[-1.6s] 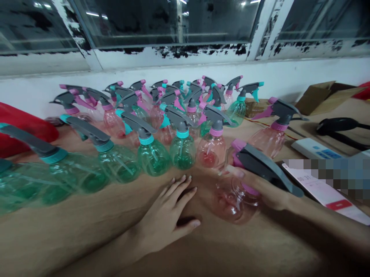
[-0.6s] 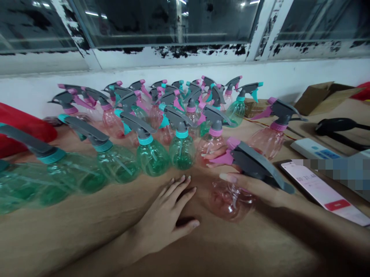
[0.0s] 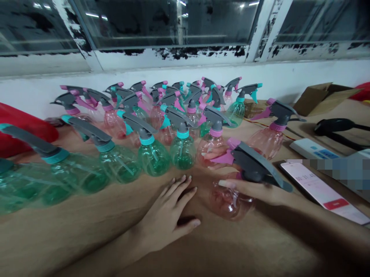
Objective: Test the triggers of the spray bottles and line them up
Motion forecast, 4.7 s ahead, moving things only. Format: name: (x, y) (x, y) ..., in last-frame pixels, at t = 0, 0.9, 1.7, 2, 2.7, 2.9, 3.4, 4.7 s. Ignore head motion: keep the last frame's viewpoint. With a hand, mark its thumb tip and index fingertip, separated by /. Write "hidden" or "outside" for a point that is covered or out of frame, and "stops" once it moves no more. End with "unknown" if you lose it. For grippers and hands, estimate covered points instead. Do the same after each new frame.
pink spray bottle with grey trigger head: (237, 187) hidden hidden (241, 193) (251, 178) (259, 160) (239, 139) (243, 135)
pink spray bottle with grey trigger head: (271, 137) (271, 137) (271, 137) (271, 137) (271, 137) (271, 137) (271, 137) (282, 148)
left hand: (199, 222)/(196, 191) (200, 223)/(197, 191) (199, 222)/(196, 191) (199, 221)/(196, 191) (198, 220)/(196, 194) (205, 220)/(204, 196) (221, 215)/(225, 195) (239, 210)/(251, 197)

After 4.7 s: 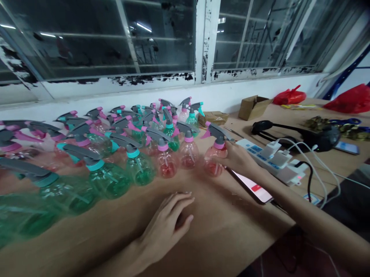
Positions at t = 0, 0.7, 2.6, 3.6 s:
pink spray bottle with grey trigger head: (216, 155) (183, 225) (171, 196) (173, 196)
left hand: (188, 215)/(195, 201) (185, 247)/(176, 206) (160, 239)/(158, 206) (159, 237)/(159, 208)
right hand: (210, 156)/(218, 152) (169, 248)/(167, 203) (160, 186)/(154, 187) (162, 184)/(156, 182)

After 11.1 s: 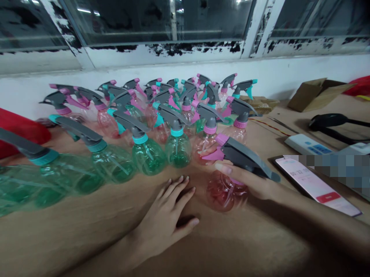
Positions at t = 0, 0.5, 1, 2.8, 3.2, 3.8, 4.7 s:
pink spray bottle with grey trigger head: (230, 183) (231, 183) (229, 183) (229, 183) (229, 183) (227, 183) (275, 153)
right hand: (217, 168)/(207, 157) (219, 166)/(215, 168) (218, 168)/(209, 170) (218, 167)/(208, 169) (217, 166)/(212, 166) (216, 187)/(218, 180) (279, 153)/(276, 144)

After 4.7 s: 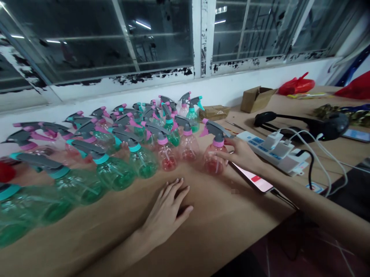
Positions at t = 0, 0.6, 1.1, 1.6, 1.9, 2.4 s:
pink spray bottle with grey trigger head: (216, 154) (209, 139) (209, 142) (209, 142) (209, 142) hidden
left hand: (190, 206)/(189, 189) (193, 202)/(193, 185) (176, 210)/(178, 190) (65, 273)/(76, 240) outside outside
right hand: (213, 153)/(214, 147) (205, 136)/(207, 131) (212, 145)/(217, 133) (113, 253)/(116, 226) outside/(30, 276) outside

